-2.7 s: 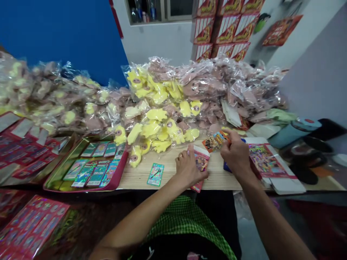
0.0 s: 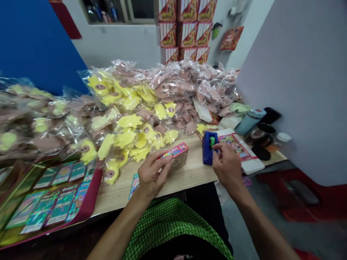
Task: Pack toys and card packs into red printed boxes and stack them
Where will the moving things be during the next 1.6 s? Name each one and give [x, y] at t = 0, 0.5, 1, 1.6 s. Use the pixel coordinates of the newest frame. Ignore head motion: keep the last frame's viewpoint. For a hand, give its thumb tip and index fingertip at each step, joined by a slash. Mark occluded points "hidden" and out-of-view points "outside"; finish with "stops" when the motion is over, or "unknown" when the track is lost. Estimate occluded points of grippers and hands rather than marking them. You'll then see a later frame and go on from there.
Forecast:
red printed box: [175, 156] [181, 155] [182, 156] [185, 159]
left hand: [171, 163]/[173, 160] [177, 160]/[179, 159] [177, 161]/[179, 158] [180, 166]/[184, 160]
right hand: [212, 154]/[211, 152] [220, 154]/[223, 156] [225, 166]/[228, 172] [186, 161]/[194, 172]

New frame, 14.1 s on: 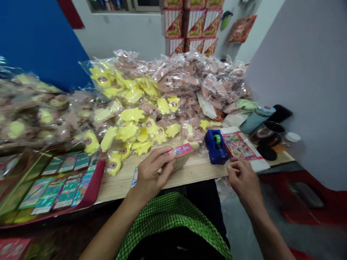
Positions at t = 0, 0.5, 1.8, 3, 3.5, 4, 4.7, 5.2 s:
bagged pink and yellow toy: [190, 134] [190, 134] [190, 134] [190, 134] [187, 141] [198, 158] hidden hidden
red printed box: [178, 155] [178, 158] [181, 158] [172, 166] [172, 171] [175, 166] [182, 163] [171, 174]
left hand: [172, 162]/[177, 157] [172, 166]/[172, 156] [172, 168]/[181, 159] [151, 157]/[149, 156] [148, 185]/[150, 166] [178, 185]/[177, 157] [192, 182]/[173, 146] [115, 157]/[117, 161]
right hand: [225, 166]/[226, 170] [181, 164]/[188, 173] [179, 164]/[182, 173] [208, 152]/[204, 149] [192, 147]/[193, 145] [203, 149]/[203, 151] unknown

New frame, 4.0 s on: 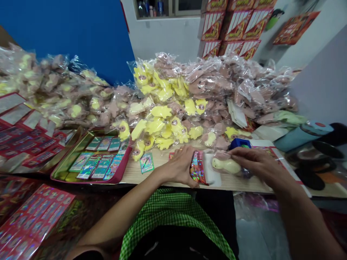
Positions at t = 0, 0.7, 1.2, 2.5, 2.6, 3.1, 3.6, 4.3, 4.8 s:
red printed box: [195, 167] [204, 166] [189, 175] [189, 175] [189, 175] [189, 175] [200, 164] [187, 157] [189, 162]
teal card pack with orange back: [146, 162] [146, 162] [146, 162] [168, 150] [170, 149] [149, 167] stops
orange and blue card pack: hidden hidden hidden [129, 144] [132, 143] [138, 150] [218, 141] [188, 149] hidden
left hand: [197, 186]/[200, 159] [215, 187]/[199, 147] [143, 146]/[143, 150] [121, 140]/[122, 143] [125, 140]/[125, 143] [133, 148]/[129, 151] [207, 174]/[194, 146] [192, 161]/[174, 143] [176, 158]/[182, 156]

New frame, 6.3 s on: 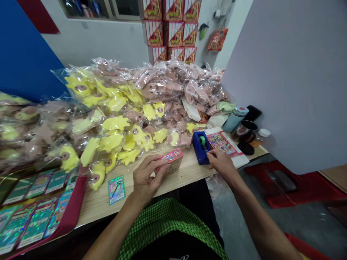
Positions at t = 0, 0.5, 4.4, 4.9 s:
right hand: [209, 154]/[209, 157] [208, 161]/[212, 168] unknown

